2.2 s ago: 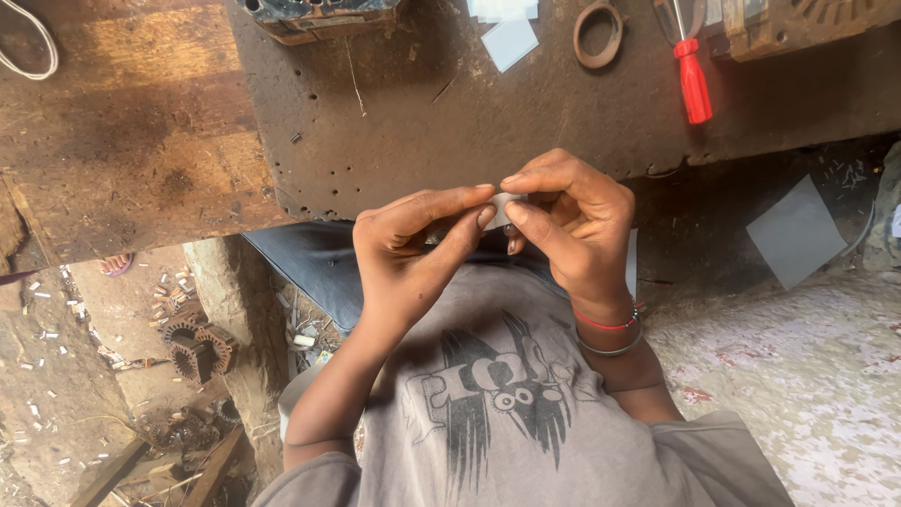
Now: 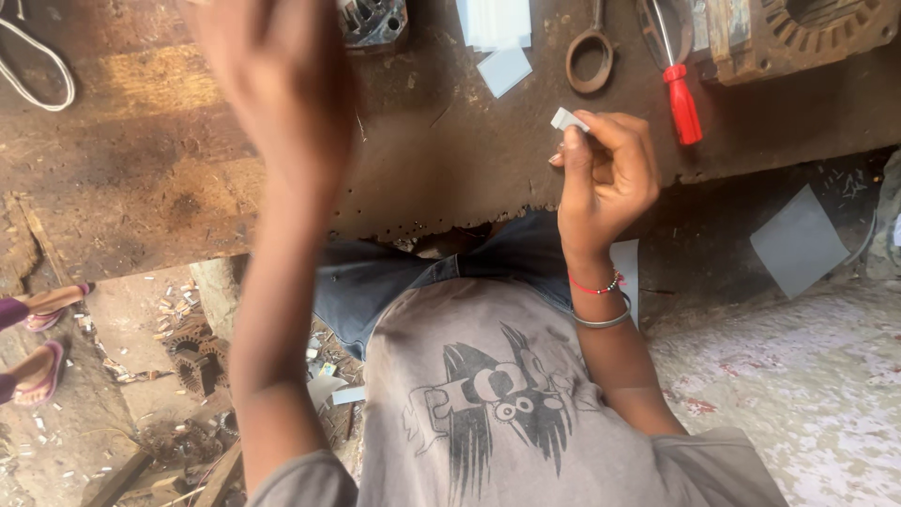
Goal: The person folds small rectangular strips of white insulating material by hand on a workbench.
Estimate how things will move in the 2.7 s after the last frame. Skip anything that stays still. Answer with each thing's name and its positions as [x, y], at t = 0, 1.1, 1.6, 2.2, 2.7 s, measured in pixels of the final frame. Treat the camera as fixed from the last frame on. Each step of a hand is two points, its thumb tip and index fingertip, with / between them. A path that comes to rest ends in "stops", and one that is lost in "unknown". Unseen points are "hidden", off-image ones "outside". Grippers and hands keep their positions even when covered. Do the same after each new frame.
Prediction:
folded white insulating strip (template): [567, 121] [552, 157] [520, 203] [527, 215] [524, 226]
white insulating strip: hidden [489, 219] [498, 214] [512, 228] [509, 228]
left hand: [339, 31]/outside [475, 235]/[488, 219] [497, 233]/[498, 196] [490, 231]/[500, 210] [495, 238]/[497, 219]
right hand: [575, 127]/[580, 116] [558, 161]/[568, 155] [519, 214]/[525, 192] [526, 220]/[525, 208] [524, 224]/[528, 222]

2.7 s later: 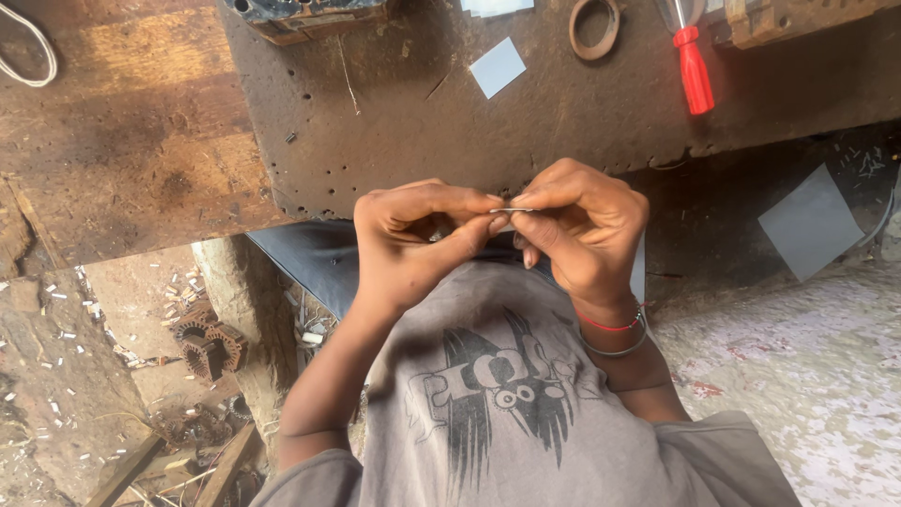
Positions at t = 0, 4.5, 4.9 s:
folded white insulating strip (template): [518, 210] [551, 82] [554, 86]
left hand: [488, 223]/[489, 203] outside outside
right hand: [518, 208]/[522, 205] [558, 85]/[562, 75] [557, 91]/[564, 79]

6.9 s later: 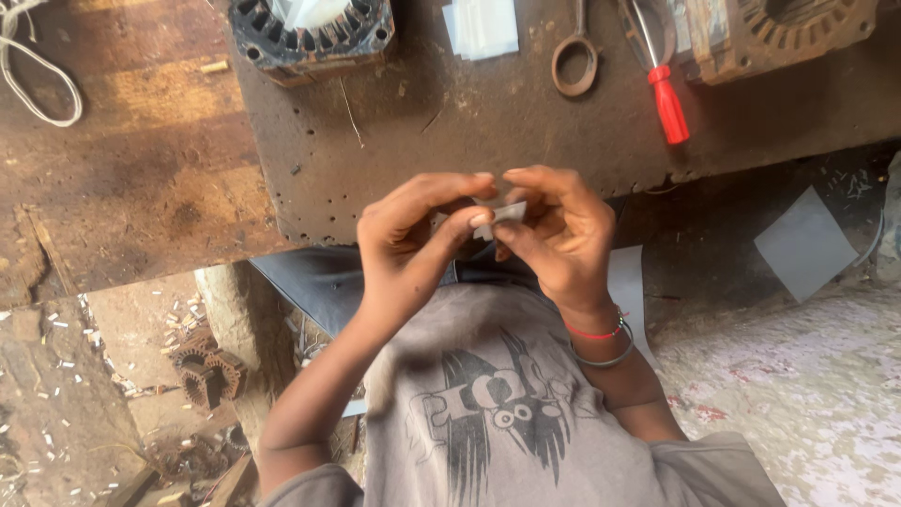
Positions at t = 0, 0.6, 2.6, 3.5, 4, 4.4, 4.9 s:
folded white insulating strip (template): [510, 211] [513, 214] [542, 131] [557, 134] [498, 211] [515, 221] [517, 229]
white insulating strip: hidden hidden hidden [490, 147] [482, 222] [501, 227] [503, 235]
left hand: [481, 221]/[482, 188] [486, 229]/[486, 203] outside/[261, 15] [501, 222]/[503, 160] [471, 222]/[476, 199] [483, 232]/[486, 210] [485, 239]/[484, 218]
right hand: [505, 221]/[514, 195] [520, 215]/[515, 198] [549, 137]/[553, 126] [564, 138]/[570, 128] [501, 218]/[509, 198] [514, 226]/[516, 209] [517, 229]/[520, 216]

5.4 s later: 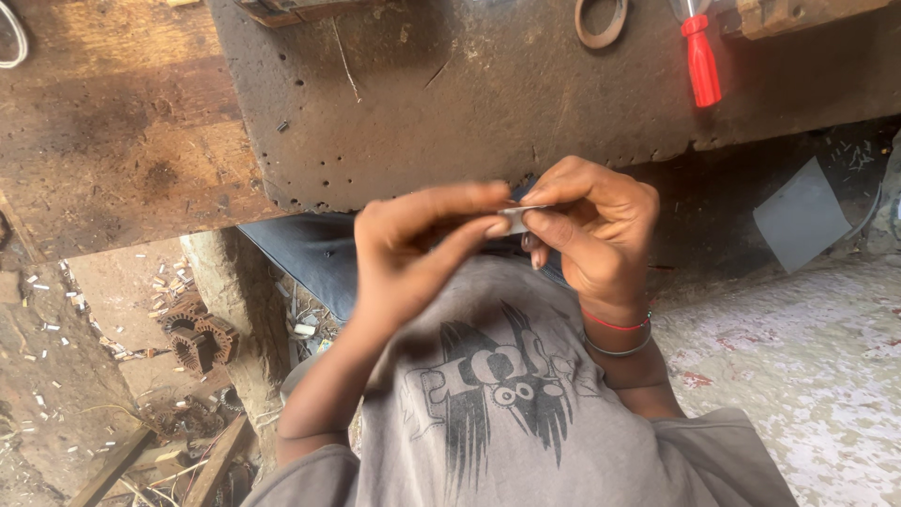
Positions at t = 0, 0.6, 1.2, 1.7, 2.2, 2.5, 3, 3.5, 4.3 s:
folded white insulating strip (template): [524, 211] [526, 218] [505, 173] [558, 82] [566, 76] [573, 81] [569, 119] [525, 181] [536, 213]
white insulating strip: [511, 221] [510, 219] [489, 186] hidden hidden hidden hidden hidden hidden
white insulating strip: hidden hidden hidden hidden hidden hidden [507, 181] [506, 188] [519, 220]
left hand: [488, 225]/[494, 191] [489, 221]/[485, 202] [476, 198]/[475, 172] outside unknown
right hand: [532, 209]/[532, 203] [550, 207]/[515, 205] [510, 185]/[506, 182] [574, 82]/[577, 70] [579, 85]/[583, 75] [585, 90]/[590, 79] [586, 122]/[594, 115] [531, 186]/[533, 165] [543, 206]/[547, 198]

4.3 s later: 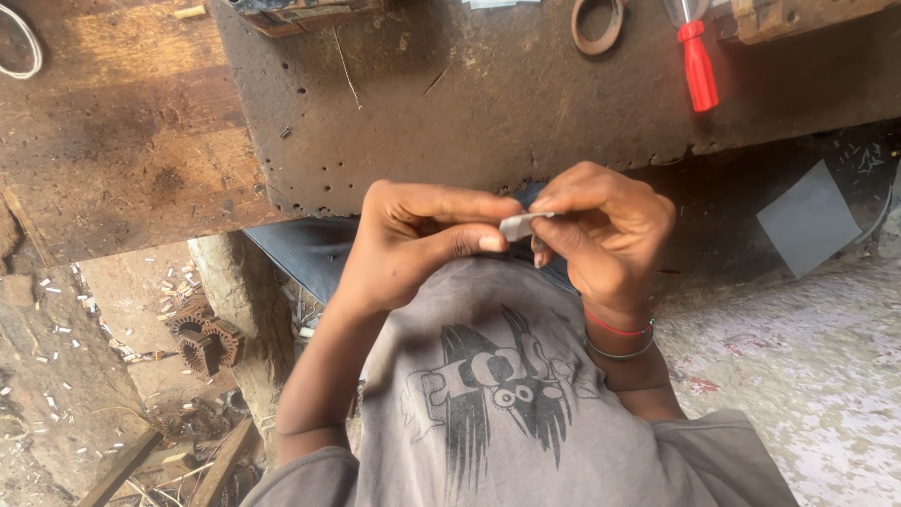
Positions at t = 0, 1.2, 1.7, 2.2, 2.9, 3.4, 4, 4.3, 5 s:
folded white insulating strip (template): [532, 220] [529, 134] [547, 109] [549, 111] [564, 118] [524, 181] [524, 196] [526, 208] [525, 199]
white insulating strip: [515, 227] [487, 146] hidden hidden hidden hidden hidden hidden hidden
white insulating strip: hidden hidden hidden hidden [496, 188] [502, 188] [508, 203] [512, 214] [513, 209]
left hand: [494, 235]/[504, 198] [441, 149]/[438, 123] outside outside [482, 217]/[492, 194] [488, 197]/[490, 166] [479, 209]/[490, 183] [493, 224]/[498, 196] [484, 213]/[489, 190]
right hand: [538, 213]/[543, 205] [541, 140]/[543, 132] [554, 115]/[558, 103] [562, 118]/[567, 108] [571, 124]/[581, 117] [525, 190]/[532, 168] [526, 201]/[523, 187] [532, 205]/[535, 199] [535, 200]/[526, 198]

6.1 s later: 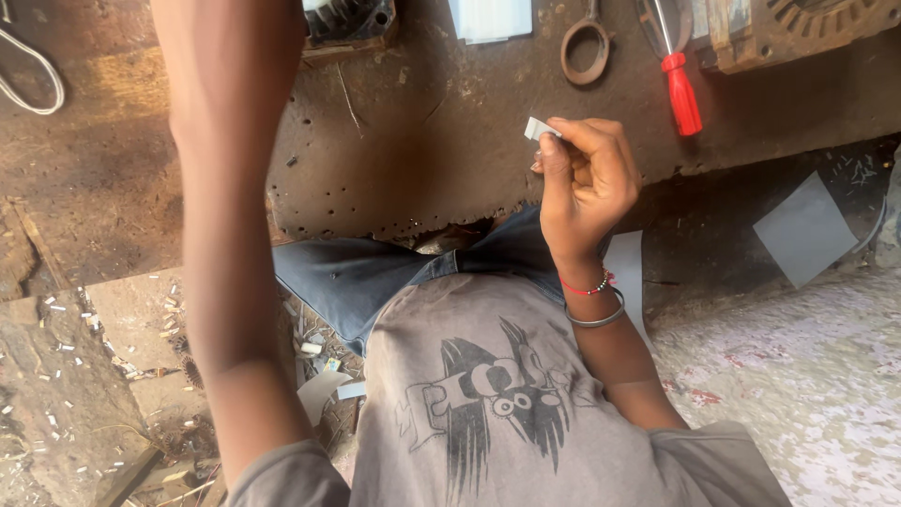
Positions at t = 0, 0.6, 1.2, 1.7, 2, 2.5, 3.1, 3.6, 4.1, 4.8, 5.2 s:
folded white insulating strip (template): [539, 130] [554, 132] [510, 195] [511, 214] [511, 216] [514, 227] [514, 232] [525, 140] [521, 139] [560, 136] [495, 220]
white insulating strip: hidden [498, 98] [491, 203] [500, 225] [501, 227] [501, 234] [500, 235] [476, 158] hidden hidden hidden
white insulating strip: hidden hidden hidden hidden hidden hidden hidden hidden hidden [489, 146] [477, 224]
left hand: [264, 3]/[286, 7] [517, 188]/[509, 119] [474, 208]/[474, 183] [483, 230]/[487, 203] [483, 231]/[488, 205] [481, 245]/[487, 219] [480, 237]/[482, 218] [436, 153]/[438, 129] unknown
right hand: [548, 135]/[554, 126] [563, 139]/[572, 128] [514, 198]/[520, 187] [517, 214]/[519, 198] [515, 214]/[517, 198] [516, 224]/[523, 219] [527, 231]/[514, 223] [516, 155]/[529, 137] [524, 145]/[535, 135] [558, 144]/[584, 123] [521, 218]/[520, 209]

